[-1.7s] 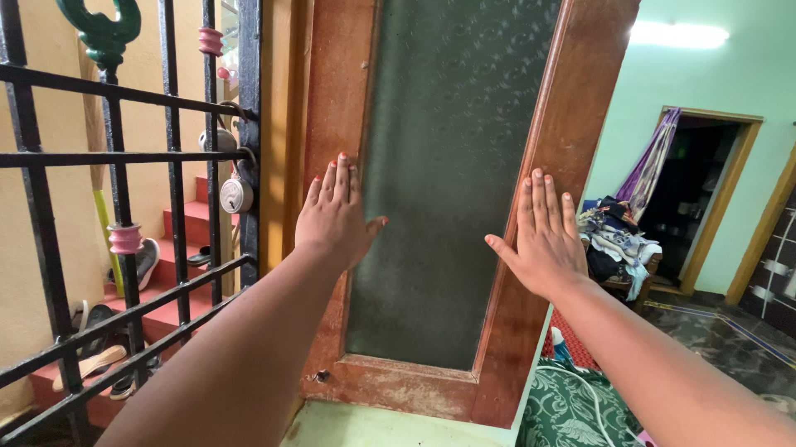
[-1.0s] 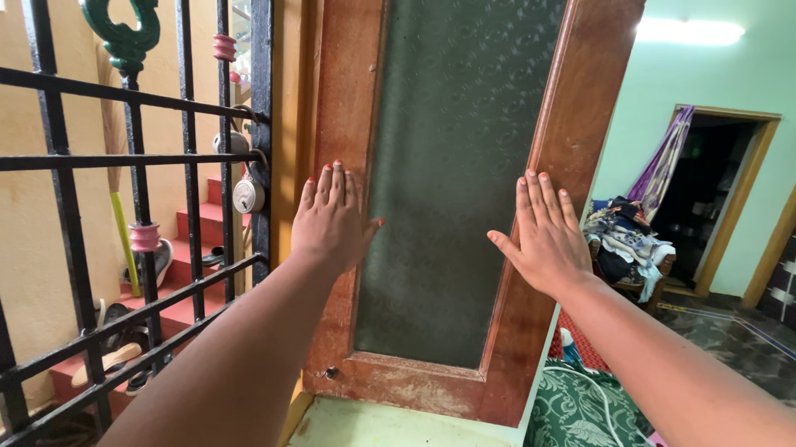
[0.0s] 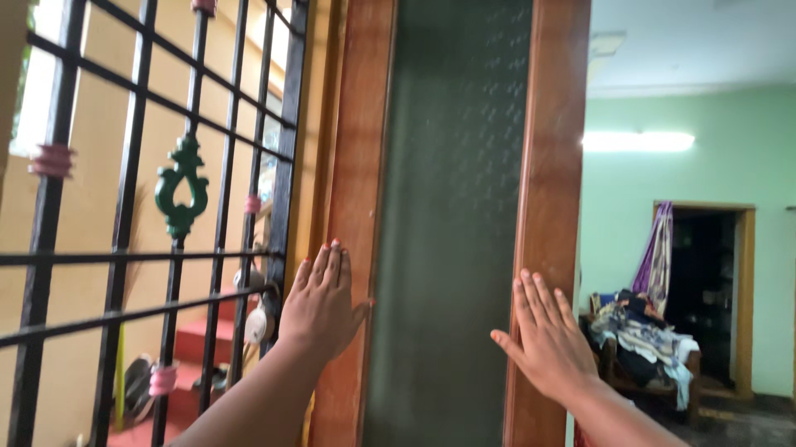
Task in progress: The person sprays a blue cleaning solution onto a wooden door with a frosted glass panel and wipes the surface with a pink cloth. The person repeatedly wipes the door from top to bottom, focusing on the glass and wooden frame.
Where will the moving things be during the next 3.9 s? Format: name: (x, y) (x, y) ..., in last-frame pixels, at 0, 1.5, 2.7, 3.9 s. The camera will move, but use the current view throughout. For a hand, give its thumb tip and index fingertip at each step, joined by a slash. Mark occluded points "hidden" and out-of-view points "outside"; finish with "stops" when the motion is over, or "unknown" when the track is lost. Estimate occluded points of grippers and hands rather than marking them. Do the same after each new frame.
left hand: (372, 302)/(340, 247) (386, 212)/(350, 158) (374, 362)/(347, 315) outside
right hand: (495, 332)/(521, 276) (529, 206)/(561, 137) (468, 377)/(482, 320) outside

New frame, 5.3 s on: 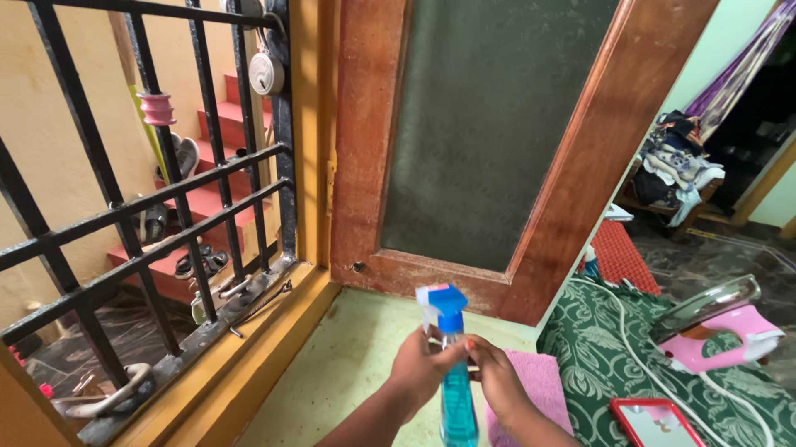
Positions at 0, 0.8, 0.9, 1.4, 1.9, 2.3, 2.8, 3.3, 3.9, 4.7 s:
blue spray bottle: (455, 379) (518, 213) (524, 210) (527, 210) (535, 17) outside outside outside outside outside
left hand: (466, 344)/(453, 341) (521, 222)/(485, 143) (531, 195)/(498, 130) (579, 135)/(516, 112) outside outside outside outside outside outside
right hand: (472, 342)/(456, 340) (504, 223)/(519, 183) (512, 217)/(522, 180) (493, 211)/(558, 146) outside outside outside outside outside outside

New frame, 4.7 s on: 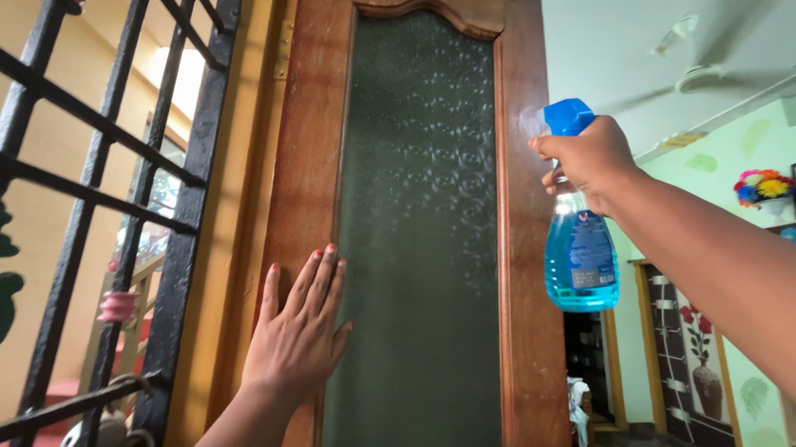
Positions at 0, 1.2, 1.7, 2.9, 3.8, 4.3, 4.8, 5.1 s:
blue spray bottle: (578, 221) (586, 421) outside outside outside outside stops
left hand: (351, 323)/(341, 256) (324, 389)/(306, 318) (317, 398)/(301, 331) (311, 422)/(300, 347) (315, 417)/(302, 345) (347, 446)/(331, 380) outside outside
right hand: (534, 143)/(548, 151) (515, 318)/(523, 325) (523, 404)/(535, 409) outside outside outside outside outside

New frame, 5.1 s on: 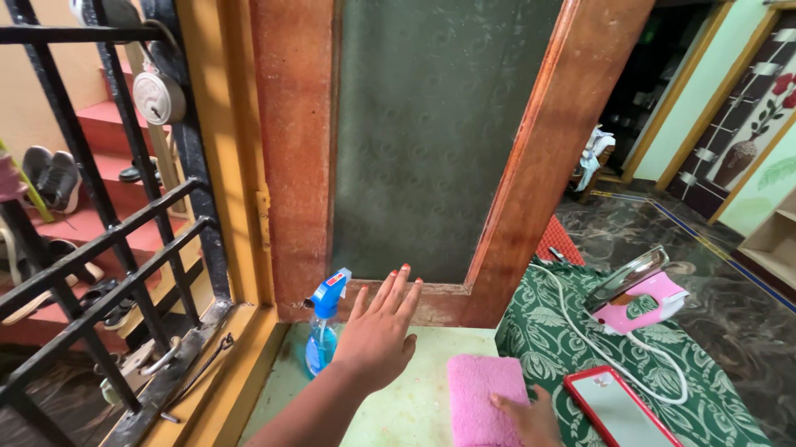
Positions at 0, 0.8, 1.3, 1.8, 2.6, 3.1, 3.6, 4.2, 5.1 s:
pink cloth: (485, 399) (507, 380) (503, 283) (433, 198) hidden hidden hidden hidden hidden
left hand: (412, 337)/(417, 281) (416, 328)/(397, 301) (521, 313)/(471, 220) (454, 166)/(422, 117) unknown
right hand: (494, 395)/(517, 382) (493, 370)/(502, 351) (496, 308)/(555, 268) (462, 233)/(507, 174) unknown

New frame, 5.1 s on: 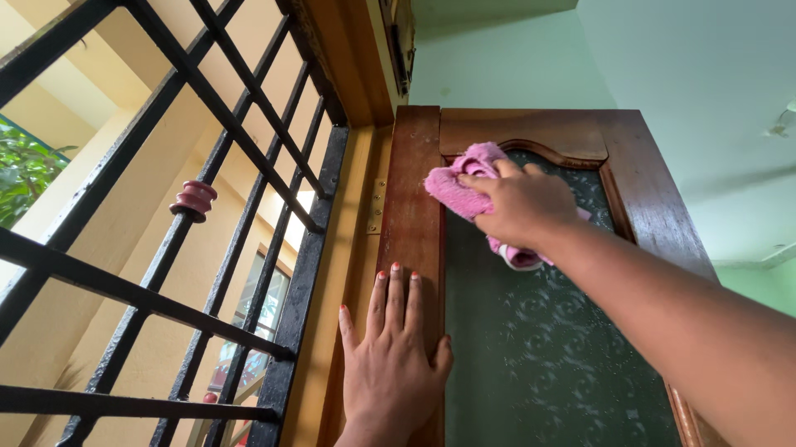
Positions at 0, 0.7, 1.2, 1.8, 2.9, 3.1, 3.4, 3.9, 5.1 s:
pink cloth: (485, 195) (495, 181) (582, 193) (518, 191) (479, 254) (486, 222) (514, 178) (508, 242) (518, 176)
left hand: (441, 342)/(409, 269) (443, 341)/(410, 267) (441, 341)/(409, 270) (442, 338)/(411, 267) (439, 337)/(405, 266) (440, 339)/(407, 265) (441, 338)/(407, 265) (428, 330)/(405, 266) (444, 341)/(408, 268)
right hand: (481, 221)/(464, 179) (504, 195)/(490, 167) (574, 218)/(606, 146) (508, 220)/(529, 143) (478, 301)/(471, 237) (493, 250)/(482, 207) (517, 195)/(511, 158) (545, 269)/(501, 230) (524, 191)/(522, 154)

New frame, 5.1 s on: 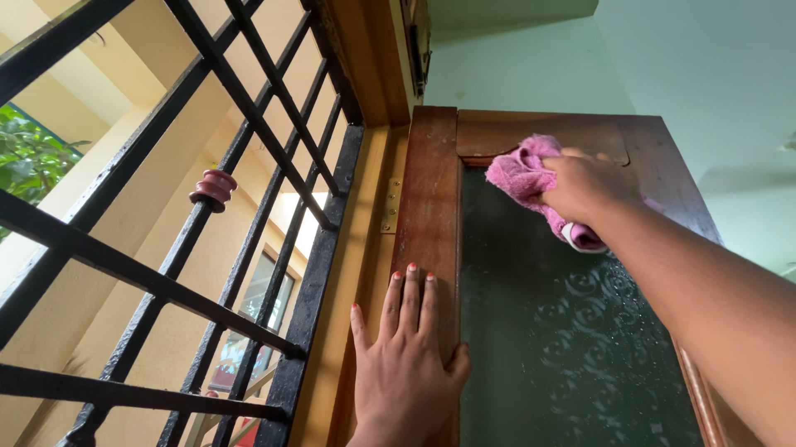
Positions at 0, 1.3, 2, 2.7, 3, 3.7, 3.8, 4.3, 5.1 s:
pink cloth: (540, 183) (619, 310) (586, 212) (528, 202) (504, 199) (500, 263) (499, 266) (492, 217) (593, 224)
left hand: (460, 349)/(425, 271) (458, 350)/(428, 274) (453, 352)/(423, 274) (450, 349)/(417, 274) (449, 350)/(416, 275) (428, 341)/(411, 274) (430, 340)/(414, 276) (449, 352)/(422, 278) (451, 350)/(427, 277)
right hand: (546, 198)/(545, 160) (611, 335)/(626, 284) (583, 225)/(591, 183) (526, 226)/(524, 184) (500, 224)/(494, 177) (511, 287)/(483, 243) (508, 298)/(484, 247) (498, 234)/(492, 201) (574, 236)/(597, 195)

